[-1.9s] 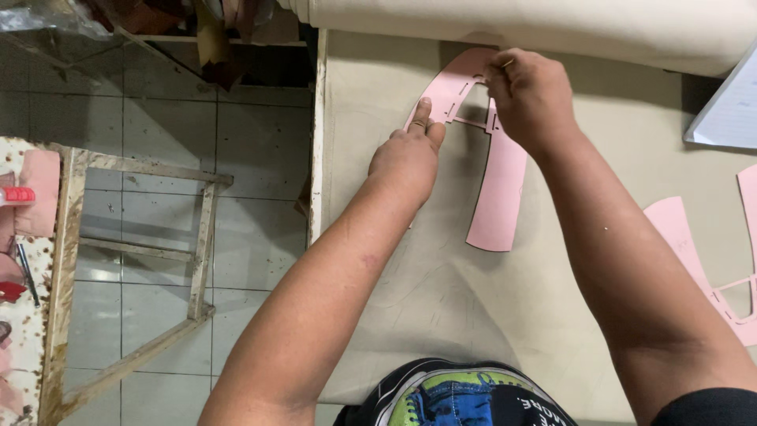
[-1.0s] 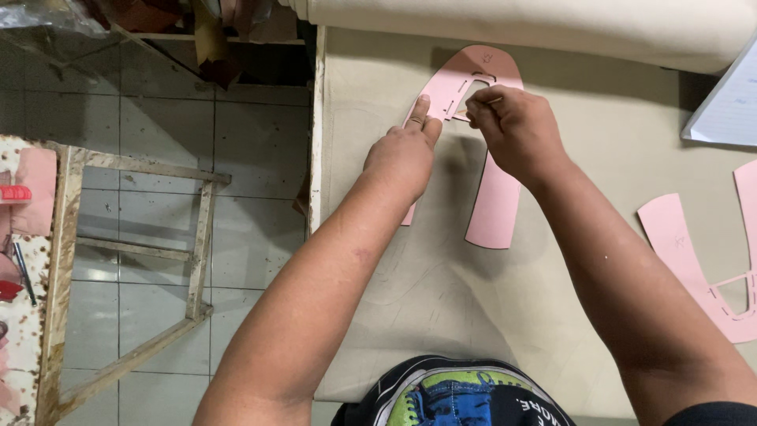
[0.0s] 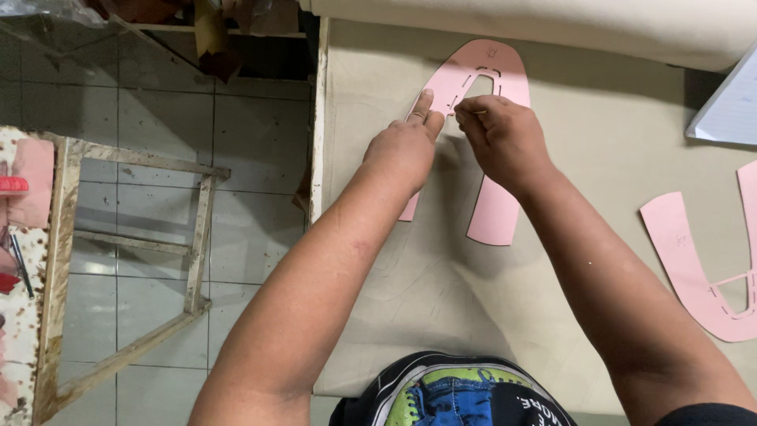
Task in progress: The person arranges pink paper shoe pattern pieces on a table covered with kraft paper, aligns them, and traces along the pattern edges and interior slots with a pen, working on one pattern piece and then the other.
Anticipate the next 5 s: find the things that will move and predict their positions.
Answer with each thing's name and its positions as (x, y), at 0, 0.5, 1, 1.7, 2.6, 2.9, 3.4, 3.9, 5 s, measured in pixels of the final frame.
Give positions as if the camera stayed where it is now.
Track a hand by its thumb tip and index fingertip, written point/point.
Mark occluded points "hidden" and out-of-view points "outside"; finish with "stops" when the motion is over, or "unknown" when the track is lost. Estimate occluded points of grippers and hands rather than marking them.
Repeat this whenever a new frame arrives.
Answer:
thin gold pen: (468, 112) (446, 170) (427, 222) (394, 222) (463, 90) (464, 88) (468, 79) (469, 79) (502, 58)
left hand: (407, 154)/(428, 125) (406, 149)/(430, 112) (387, 181)/(428, 107) (386, 175)/(424, 111) (406, 157)/(438, 89) (412, 150)/(440, 86) (419, 160)/(447, 89) (426, 148)/(454, 85) (416, 159)/(460, 91)
right hand: (455, 109)/(459, 105) (433, 190)/(429, 183) (424, 228)/(422, 223) (397, 229)/(385, 218) (455, 78)/(462, 76) (453, 81)/(457, 77) (467, 55)/(472, 52) (470, 51)/(472, 46) (493, 37)/(494, 40)

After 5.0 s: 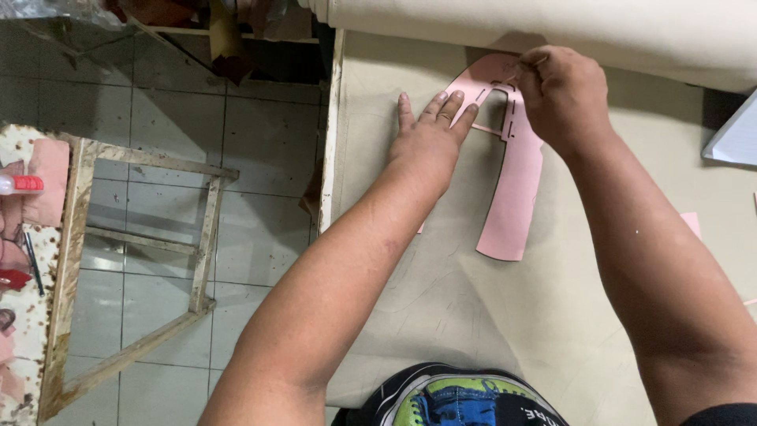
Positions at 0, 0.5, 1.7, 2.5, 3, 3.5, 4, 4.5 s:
thin gold pen: (518, 75) (542, 76) (533, 103) (525, 130) (538, 137) (494, 119) (484, 117) (588, 150)
left hand: (428, 169)/(473, 103) (425, 168)/(473, 103) (425, 161)/(473, 103) (402, 199)/(459, 108) (398, 203)/(458, 110) (402, 202)/(452, 111) (404, 202)/(453, 113) (437, 219)/(442, 157)
right hand: (510, 53)/(511, 57) (524, 67)/(526, 69) (523, 91)/(526, 91) (534, 123)/(534, 124) (528, 130)/(531, 127) (487, 114)/(485, 112) (476, 108)/(478, 103) (567, 151)/(555, 145)

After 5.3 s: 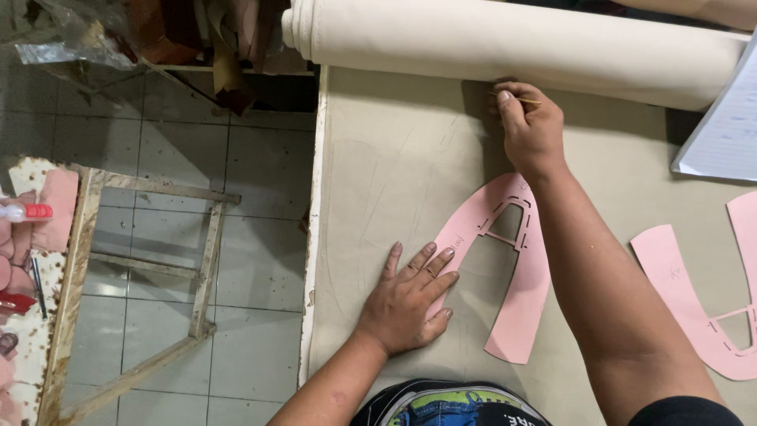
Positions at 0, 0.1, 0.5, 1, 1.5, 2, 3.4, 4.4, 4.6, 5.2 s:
pink U-shaped shoe pattern: (535, 266) (534, 266) (533, 266) (532, 266) (534, 266) (562, 262) (562, 262) (562, 262) (562, 262) (554, 259)
thin gold pen: (523, 99) (521, 101) (518, 101) (518, 100) (520, 96) (463, 255) (397, 324) (577, 356) (651, 395) (653, 409)
right hand: (502, 91)/(494, 85) (501, 91)/(494, 85) (498, 90)/(493, 85) (497, 88)/(490, 82) (505, 89)/(498, 88) (451, 258)/(440, 250) (378, 321)/(379, 315) (569, 357)/(575, 339) (635, 396)/(651, 381) (647, 415)/(652, 400)

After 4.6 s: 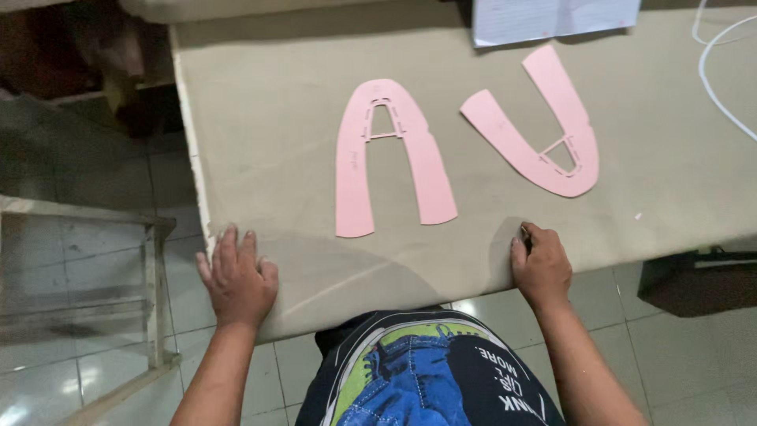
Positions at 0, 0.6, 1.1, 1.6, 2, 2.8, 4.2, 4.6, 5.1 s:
pink U-shaped shoe pattern: (420, 144) (415, 145) (175, 162) (311, 166) (306, 166) (297, 166) (291, 151) stops
pink U-shaped shoe pattern: (509, 142) (509, 142) (509, 142) (509, 142) (509, 142) (509, 142) (472, 149) (400, 157) (379, 155)
thin gold pen: (525, 235) (529, 245) (521, 229) (542, 228) (648, 221) outside (569, 173) (495, 188) (467, 187)
left hand: (269, 260)/(252, 232) (352, 212)/(321, 196) (219, 283)/(219, 283) (280, 268)/(281, 267) (281, 264)/(276, 265) (279, 269)/(271, 270) (371, 227)/(357, 193) (385, 230)/(370, 192) (341, 206)/(328, 174)
right hand: (515, 241)/(523, 225) (526, 252)/(526, 238) (515, 228)/(511, 209) (546, 231)/(543, 213) (603, 220)/(608, 204) outside (546, 184)/(544, 188) (478, 199)/(479, 198) (456, 194)/(464, 191)

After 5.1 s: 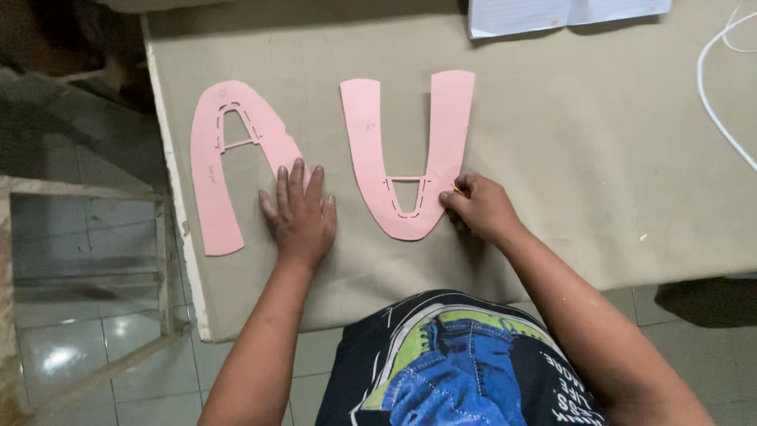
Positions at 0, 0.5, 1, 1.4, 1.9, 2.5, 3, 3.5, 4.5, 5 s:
thin gold pen: (458, 189) hidden hidden hidden (528, 171) (471, 93) (479, 95) (481, 96) (488, 103) (489, 103)
left hand: (330, 202)/(319, 169) (326, 203)/(319, 172) (325, 205)/(316, 172) (327, 205)/(316, 172) (364, 213)/(345, 172) (377, 225)/(353, 174) (388, 246)/(350, 203) (386, 251)/(354, 207) (385, 250)/(357, 211) (391, 253)/(373, 216)
right hand: (446, 196)/(456, 192) (539, 226)/(557, 207) (568, 219)/(642, 208) (646, 200)/(716, 202) (508, 172)/(510, 161) (447, 104)/(468, 78) (453, 109)/(474, 91) (464, 113)/(472, 100) (465, 124)/(468, 100) (466, 127)/(471, 99)

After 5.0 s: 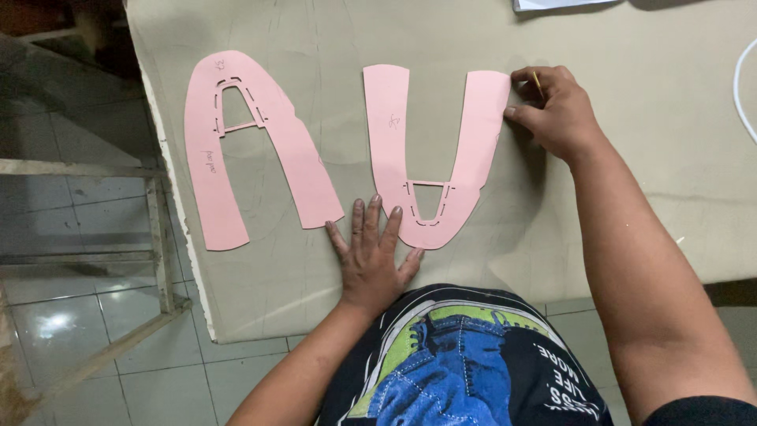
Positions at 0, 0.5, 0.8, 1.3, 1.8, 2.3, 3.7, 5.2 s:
pink U-shaped shoe pattern: (388, 154) (387, 152) (387, 153) (388, 152) (388, 152) (389, 153) (340, 134) (340, 134)
thin gold pen: (537, 83) (539, 86) (538, 87) (537, 89) (536, 88) (537, 89) (393, 168) (366, 41)
left hand: (415, 252)/(396, 212) (418, 250)/(395, 209) (419, 250)/(397, 210) (416, 249)/(399, 209) (416, 251)/(395, 210) (419, 252)/(396, 210) (416, 214)/(399, 183) (385, 132)/(359, 88)
right hand: (507, 111)/(514, 78) (508, 113)/(514, 83) (508, 111)/(513, 80) (507, 112)/(513, 80) (507, 113)/(513, 81) (509, 113)/(515, 79) (390, 174)/(388, 169) (359, 52)/(360, 52)

